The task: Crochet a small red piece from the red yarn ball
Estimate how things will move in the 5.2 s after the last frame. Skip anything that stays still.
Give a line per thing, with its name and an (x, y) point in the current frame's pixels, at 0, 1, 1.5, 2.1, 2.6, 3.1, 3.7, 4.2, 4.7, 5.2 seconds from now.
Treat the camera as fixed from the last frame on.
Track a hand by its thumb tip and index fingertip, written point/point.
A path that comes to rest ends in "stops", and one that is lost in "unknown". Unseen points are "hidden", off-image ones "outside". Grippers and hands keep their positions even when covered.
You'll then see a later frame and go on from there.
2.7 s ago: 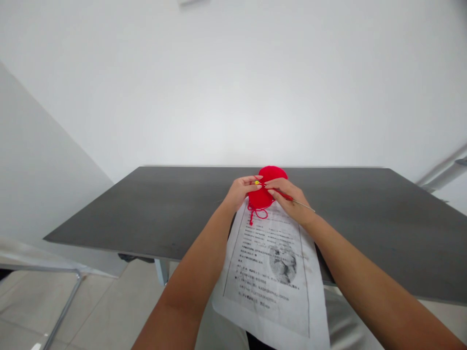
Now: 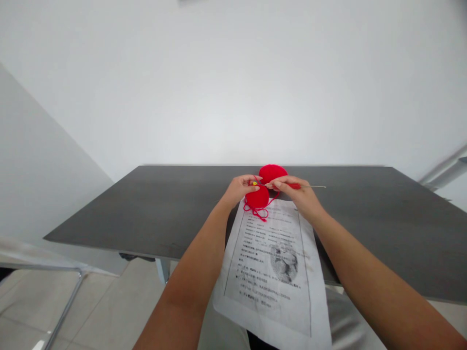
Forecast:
small red crocheted piece with yellow stitch marker: (257, 198) (261, 198) (260, 201) (254, 202) (248, 200) (244, 204) (241, 204) (240, 206) (248, 201) (257, 201)
metal crochet hook with red grip: (293, 186) (280, 199) (281, 201) (287, 194) (291, 191) (291, 187) (292, 189) (294, 190) (293, 188) (287, 195)
left hand: (260, 190)/(262, 180) (265, 188)/(264, 174) (264, 194)/(269, 183) (263, 193)/(266, 183) (258, 191)/(262, 181) (256, 197)/(260, 190) (252, 196)/(259, 192) (251, 198)/(256, 193) (259, 193)/(261, 187) (265, 196)/(267, 184)
right hand: (274, 183)/(271, 185) (266, 192)/(262, 192) (266, 195)/(262, 195) (269, 190)/(265, 191) (271, 186)/(266, 188) (273, 184)/(269, 187) (274, 189)/(268, 189) (275, 189)/(270, 191) (274, 184)/(271, 184) (269, 190)/(266, 190)

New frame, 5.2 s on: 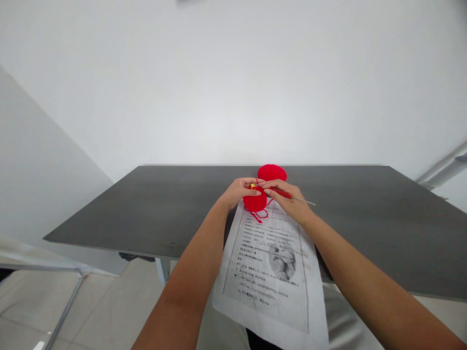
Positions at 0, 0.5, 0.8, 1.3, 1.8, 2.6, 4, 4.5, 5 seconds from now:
metal crochet hook with red grip: (285, 194) (289, 190) (293, 187) (293, 190) (285, 196) (287, 195) (290, 196) (285, 200) (275, 202)
left hand: (263, 196)/(265, 184) (259, 189)/(261, 184) (260, 192)/(261, 187) (261, 194)/(262, 190) (258, 194)/(261, 191) (258, 184)/(260, 178) (255, 184)/(260, 176) (259, 186)/(261, 177) (262, 182)/(260, 175)

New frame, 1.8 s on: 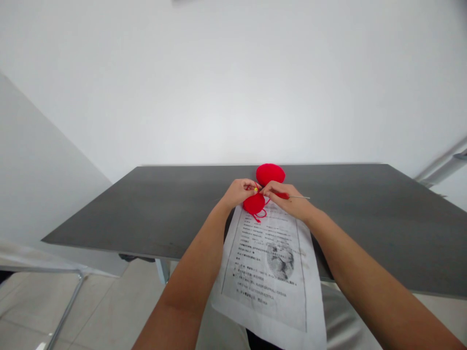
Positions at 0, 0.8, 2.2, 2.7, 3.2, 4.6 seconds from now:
small red crocheted piece with yellow stitch marker: (254, 203) (256, 195) (256, 196) (253, 198) (255, 193) (250, 196)
metal crochet hook with red grip: (283, 195) (286, 195) (289, 195) (283, 199) (273, 201) (281, 194)
left hand: (257, 193)/(260, 190) (256, 184)/(258, 177) (254, 184)/(258, 176) (257, 185)/(260, 176) (260, 181)/(259, 174) (255, 188)/(255, 185)
right hand: (266, 193)/(264, 197) (267, 190)/(262, 187) (269, 191)/(264, 187) (266, 195)/(259, 192) (261, 192)/(256, 189) (266, 194)/(261, 193)

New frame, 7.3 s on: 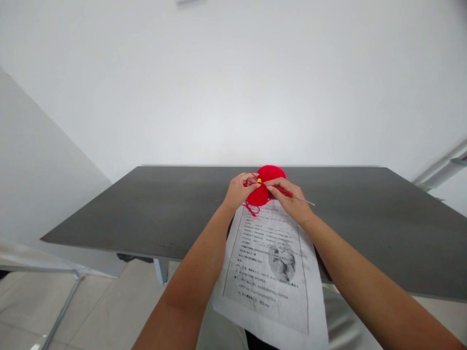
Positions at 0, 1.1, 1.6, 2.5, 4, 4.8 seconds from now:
small red crocheted piece with yellow stitch marker: (258, 195) (261, 195) (257, 200) (240, 199) (254, 200) (257, 197)
metal crochet hook with red grip: (285, 193) (279, 201) (286, 196) (290, 190) (287, 195) (290, 191)

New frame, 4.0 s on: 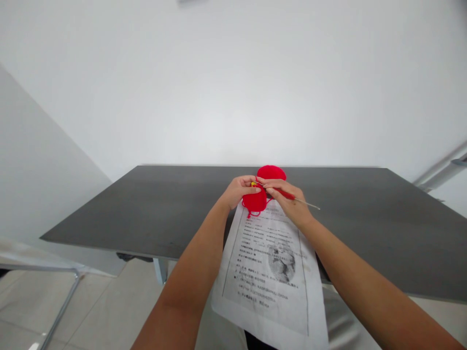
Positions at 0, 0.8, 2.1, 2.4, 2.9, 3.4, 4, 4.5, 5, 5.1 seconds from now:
metal crochet hook with red grip: (287, 195) (290, 191) (289, 199) (288, 199) (289, 198) (288, 199) (289, 204) stops
right hand: (268, 189)/(263, 188) (271, 185)/(266, 186) (270, 193)/(263, 192) (271, 193)/(263, 191) (271, 193)/(264, 192) (270, 194)/(263, 192) (271, 196)/(263, 194) stops

